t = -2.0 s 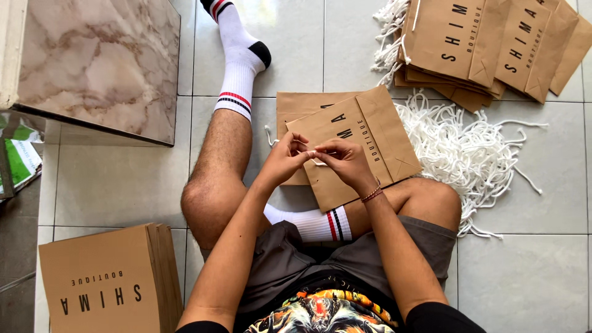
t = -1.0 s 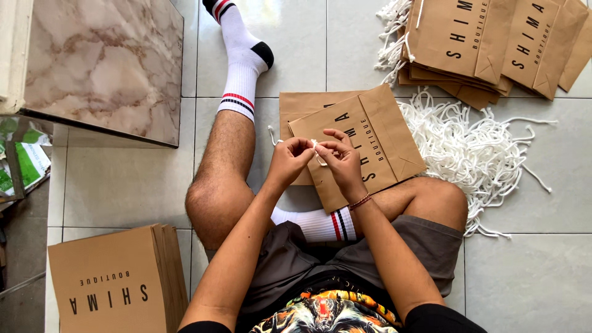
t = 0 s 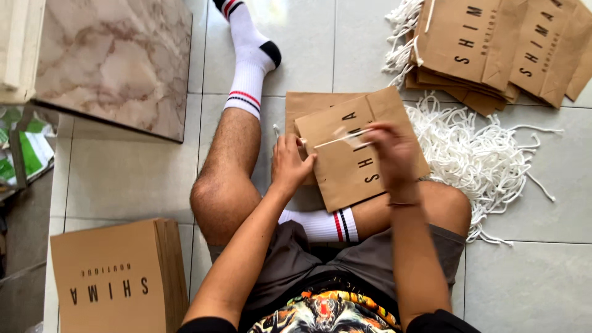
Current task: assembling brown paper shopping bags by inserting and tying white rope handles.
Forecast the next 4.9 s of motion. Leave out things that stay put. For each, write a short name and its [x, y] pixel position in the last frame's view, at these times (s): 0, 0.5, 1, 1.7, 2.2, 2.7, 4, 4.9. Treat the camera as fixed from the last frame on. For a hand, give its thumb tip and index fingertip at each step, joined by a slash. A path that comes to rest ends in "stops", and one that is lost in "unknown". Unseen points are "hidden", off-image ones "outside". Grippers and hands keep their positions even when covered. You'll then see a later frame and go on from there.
white rope handle: [339, 140] [333, 155] [334, 158] [338, 160] [338, 161] [336, 160] [324, 162] [326, 158]
left hand: [314, 157]/[300, 146] [312, 150]/[303, 138] [335, 169]/[335, 163] [316, 173]/[313, 170] [320, 170]/[320, 169] [324, 175]/[318, 178] [320, 163]/[323, 155] [329, 167]/[330, 163]
right hand: [370, 132]/[369, 125] [342, 167]/[353, 152] [337, 171]/[339, 163] [329, 173]/[330, 172] [319, 184]/[324, 174] [331, 178]/[325, 167] [338, 167]/[332, 166] [333, 160]/[330, 159]

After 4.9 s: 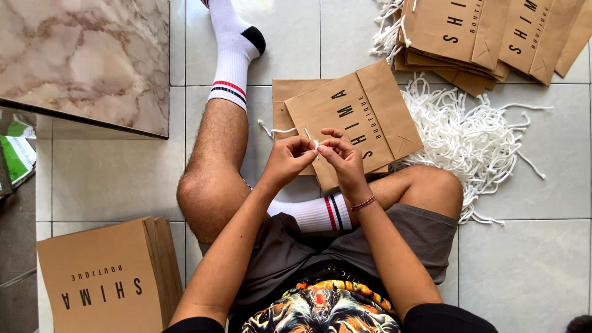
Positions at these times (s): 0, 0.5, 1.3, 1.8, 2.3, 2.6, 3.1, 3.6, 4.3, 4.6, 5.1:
brown SHIMA paper bag: [353, 124] [349, 123] [346, 133] [355, 128] [349, 124] [342, 121] [376, 89] [527, 18] stops
brown SHIMA paper bag: [288, 90] [288, 90] [288, 90] [288, 90] [288, 90] [288, 90] [288, 90] [351, 127] [343, 130] [354, 134] [349, 133]
white rope handle: [314, 145] [315, 143] [306, 171] [324, 174] [308, 166] [305, 162] [305, 131] outside stops
white rope handle: hidden hidden hidden hidden hidden hidden hidden hidden [395, 132] [369, 144] [364, 148]
left hand: [316, 153]/[317, 149] [317, 151]/[317, 148] [297, 142]/[294, 143] [308, 136]/[295, 143] [308, 160]/[309, 168] [294, 137]/[298, 147] [306, 134]/[297, 109] [296, 147]/[279, 137] [292, 144]/[283, 130] [306, 157]/[294, 150] [313, 152]/[317, 148]
right hand: [320, 147]/[318, 146] [324, 144]/[322, 145] [321, 172]/[308, 161] [325, 158]/[321, 156] [313, 169]/[315, 168] [328, 166]/[328, 161] [437, 138]/[453, 121] [410, 134]/[431, 115] [393, 130]/[394, 123] [345, 145]/[345, 141] [338, 152]/[334, 147]

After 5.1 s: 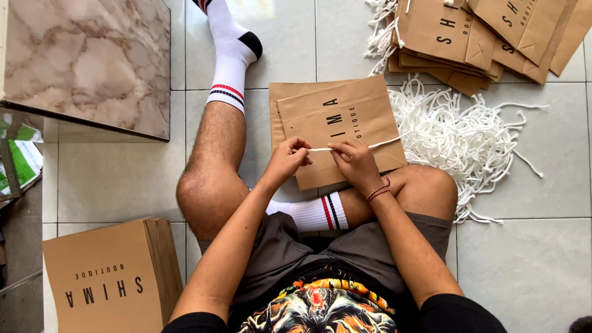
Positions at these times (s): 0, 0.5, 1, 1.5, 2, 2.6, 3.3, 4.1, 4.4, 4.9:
white rope handle: [356, 147] [365, 164] [362, 165] [364, 163] [354, 150] [354, 141] [357, 143] [357, 143] [309, 140] [306, 152]
left hand: [307, 152]/[312, 148] [312, 156]/[315, 149] [323, 157]/[320, 148] [312, 156]/[306, 142] [294, 141]/[287, 125] [287, 128]/[281, 119] [293, 138]/[293, 135] [295, 145]/[294, 144] [276, 124]/[281, 125] [299, 142]/[301, 135]
right hand: [331, 151]/[327, 146] [316, 159]/[317, 152] [316, 168]/[313, 135] [314, 159]/[315, 154] [299, 127]/[301, 128] [292, 125]/[294, 123] [304, 142]/[297, 137] [303, 145]/[295, 136] [297, 148]/[292, 138] [318, 139]/[310, 131]

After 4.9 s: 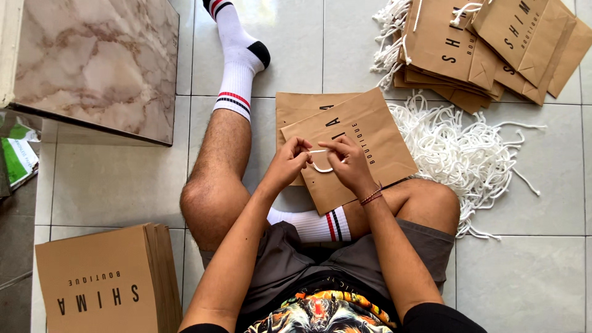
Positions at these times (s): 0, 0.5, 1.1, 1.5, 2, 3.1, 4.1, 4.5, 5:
brown SHIMA paper bag: [350, 148] [350, 147] [350, 147] [351, 148] [349, 148] [358, 139] stops
white rope handle: [316, 165] [318, 165] [319, 157] [321, 161] [323, 160] [334, 155] stops
left hand: [309, 155]/[311, 147] [309, 147]/[311, 142] [310, 155]/[313, 157] [320, 157]/[320, 152] [321, 159]/[321, 155] [330, 147]/[336, 158] [322, 175]/[324, 169] [326, 173]/[327, 165] [332, 173]/[330, 164]
right hand: [329, 153]/[321, 144] [329, 154]/[324, 151] [319, 156]/[319, 154] [324, 152]/[323, 151] [327, 153]/[325, 155] [323, 173]/[327, 165] [339, 173]/[340, 170] [328, 176]/[329, 166] [324, 178]/[329, 169]

